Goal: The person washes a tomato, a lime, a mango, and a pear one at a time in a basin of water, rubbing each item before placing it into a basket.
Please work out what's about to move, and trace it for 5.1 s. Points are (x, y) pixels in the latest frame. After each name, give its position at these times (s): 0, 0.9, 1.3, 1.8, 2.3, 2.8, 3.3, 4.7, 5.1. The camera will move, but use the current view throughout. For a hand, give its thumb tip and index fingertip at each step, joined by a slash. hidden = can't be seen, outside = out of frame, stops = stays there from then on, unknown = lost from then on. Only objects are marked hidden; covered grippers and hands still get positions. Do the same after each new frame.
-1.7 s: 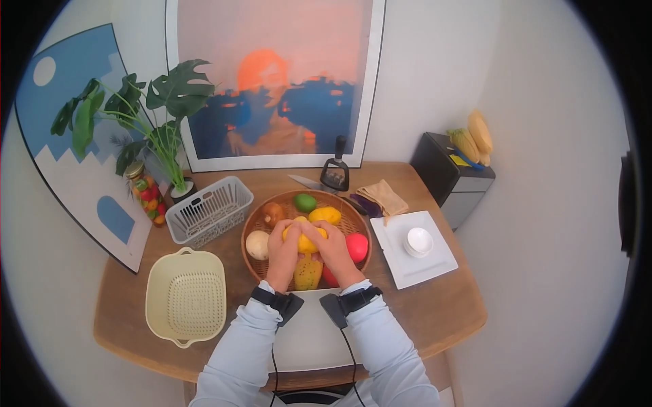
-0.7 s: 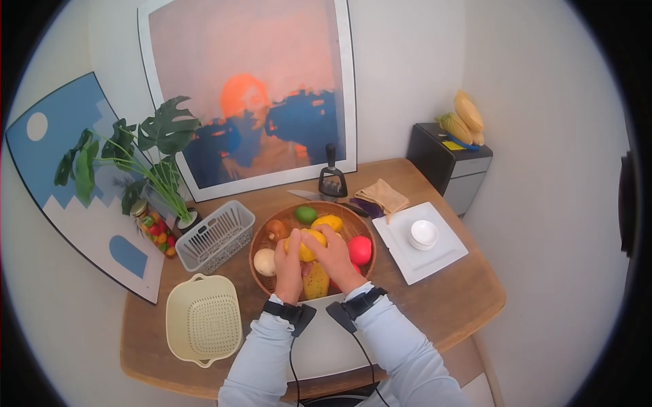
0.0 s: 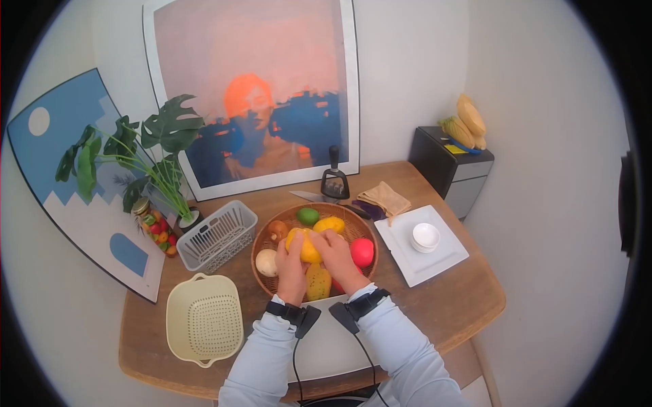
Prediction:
yellow-orange mango: (307, 245) (321, 253) (320, 249) (315, 247) (314, 246) (315, 246) (313, 247) (326, 254) (333, 313)
left hand: (295, 235)/(300, 234) (302, 236)/(321, 229) (304, 237)/(323, 240) (300, 235)/(313, 240) (305, 235)/(312, 236) (320, 244)/(313, 231) (315, 243)/(312, 235) (340, 268)/(322, 244) (339, 336)/(340, 302)
right hand: (312, 234)/(313, 241) (320, 229)/(322, 232) (320, 229)/(324, 226) (317, 232)/(323, 229) (322, 228)/(321, 234) (329, 226)/(325, 231) (318, 230)/(323, 235) (333, 229)/(329, 235) (320, 298)/(320, 298)

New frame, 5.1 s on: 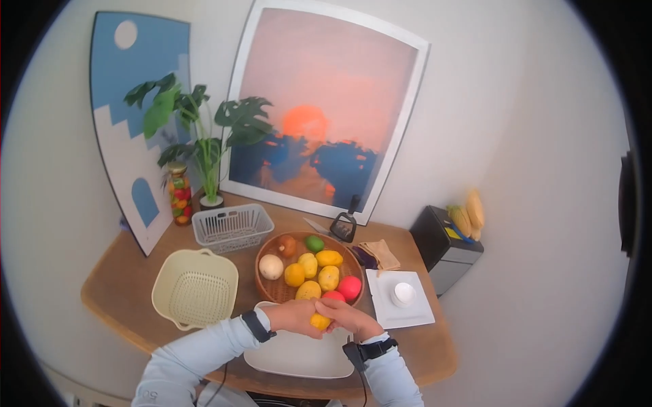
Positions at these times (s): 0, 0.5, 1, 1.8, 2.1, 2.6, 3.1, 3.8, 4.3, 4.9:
yellow-orange mango: (320, 321) (307, 345) (299, 341) (300, 354) (304, 346) (312, 344) (306, 345) (330, 269) (318, 262) (316, 268)
left hand: (321, 338)/(328, 314) (295, 356)/(305, 341) (304, 345)/(307, 334) (301, 361)/(305, 352) (307, 357)/(318, 343) (303, 357)/(313, 335) (304, 358)/(312, 341) (330, 256)/(329, 259) (309, 253)/(315, 254) (311, 253)/(316, 259)
right hand: (315, 304)/(310, 308) (313, 342)/(314, 322) (301, 351)/(298, 332) (304, 364)/(303, 352) (309, 354)/(304, 334) (309, 355)/(309, 331) (309, 355)/(305, 333) (342, 264)/(337, 261) (318, 258)/(327, 254) (319, 258)/(322, 256)

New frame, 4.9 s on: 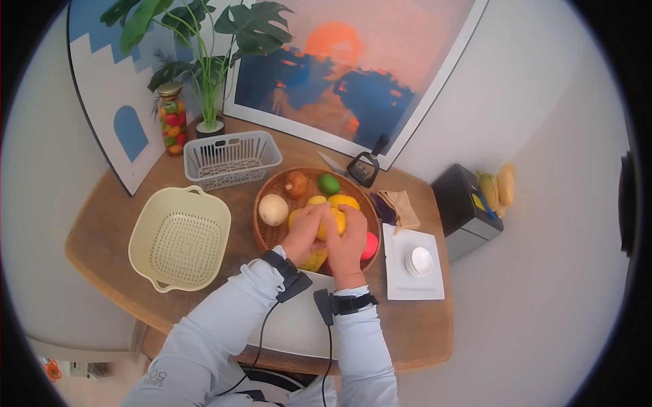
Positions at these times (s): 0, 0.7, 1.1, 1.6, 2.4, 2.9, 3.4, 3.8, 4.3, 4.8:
left hand: (326, 203)/(331, 209) (323, 204)/(328, 211) (317, 198)/(326, 204) (316, 198)/(324, 203) (327, 204)/(329, 210) (330, 203)/(328, 212) (330, 206)/(322, 210) (314, 193)/(319, 204) (317, 197)/(321, 208) (329, 202)/(324, 211)
right hand: (336, 212)/(340, 208) (331, 212)/(338, 208) (326, 211)/(334, 205) (317, 217)/(335, 200) (341, 208)/(337, 212) (341, 208)/(334, 217) (336, 209)/(329, 219) (317, 216)/(332, 211) (326, 211)/(332, 211) (338, 208)/(329, 219)

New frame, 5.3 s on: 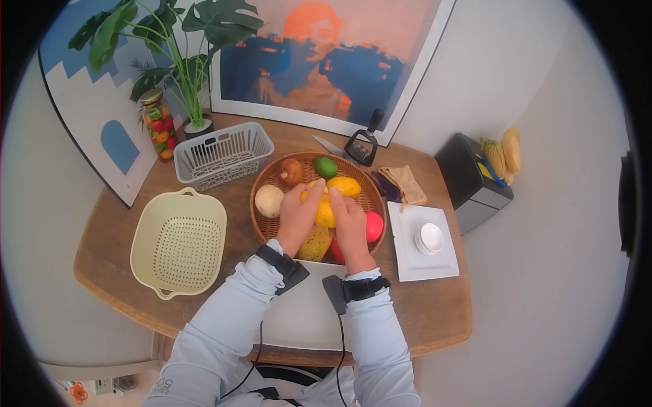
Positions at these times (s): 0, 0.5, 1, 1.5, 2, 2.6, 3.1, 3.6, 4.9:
yellow-orange mango: (324, 209) (327, 210) (327, 210) (327, 207) (327, 204) (329, 207) (329, 205) (330, 202) (336, 201)
left hand: (321, 182)/(322, 197) (326, 186)/(323, 199) (327, 186)/(321, 197) (319, 183)/(322, 199) (314, 178)/(322, 194) (321, 181)/(322, 195) (322, 183)/(321, 195) (327, 186)/(323, 194) (333, 190)/(327, 203)
right hand: (331, 193)/(327, 203) (338, 188)/(324, 213) (339, 188)/(326, 207) (323, 196)/(333, 196) (316, 198)/(335, 194) (329, 192)/(330, 197) (331, 192)/(332, 196) (340, 188)/(342, 191) (347, 187)/(345, 187)

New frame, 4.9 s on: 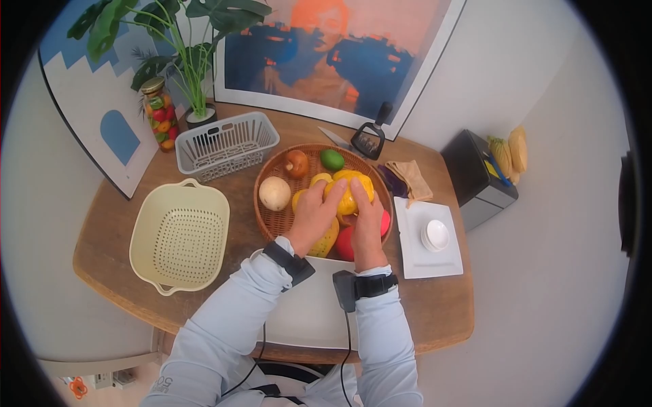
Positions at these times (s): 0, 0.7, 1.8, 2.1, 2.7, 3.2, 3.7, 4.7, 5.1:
left hand: (342, 184)/(334, 197) (340, 183)/(334, 194) (339, 183)/(332, 196) (338, 182)/(334, 189) (340, 180)/(341, 190) (330, 176)/(326, 182) (317, 170)/(326, 177) (320, 174)/(323, 181) (339, 181)/(333, 180)
right hand: (357, 181)/(354, 181) (354, 182)/(350, 180) (354, 183)/(348, 183) (355, 185)/(349, 184) (353, 184)/(353, 179) (351, 186)/(348, 187) (327, 192)/(341, 174) (328, 191)/(342, 180) (358, 183)/(347, 185)

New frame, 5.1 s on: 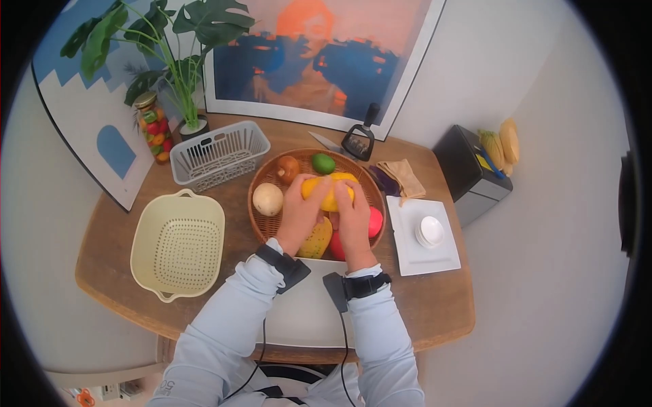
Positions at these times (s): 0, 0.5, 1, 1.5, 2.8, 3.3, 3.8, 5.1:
yellow-orange mango: (326, 194) (326, 196) (334, 199) (330, 201) (283, 229) stops
left hand: (327, 183)/(322, 183) (327, 185)/(322, 185) (346, 202)/(335, 181) (336, 189)/(333, 185) (331, 201)/(324, 199) (280, 269)/(270, 242) (249, 300)/(253, 290) (266, 316)/(260, 284)
right hand: (346, 184)/(336, 187) (336, 187)/(339, 184) (357, 184)/(340, 193) (351, 185)/(342, 187) (365, 186)/(364, 187) (369, 261)/(381, 255) (366, 304)/(373, 301) (412, 248)/(432, 230)

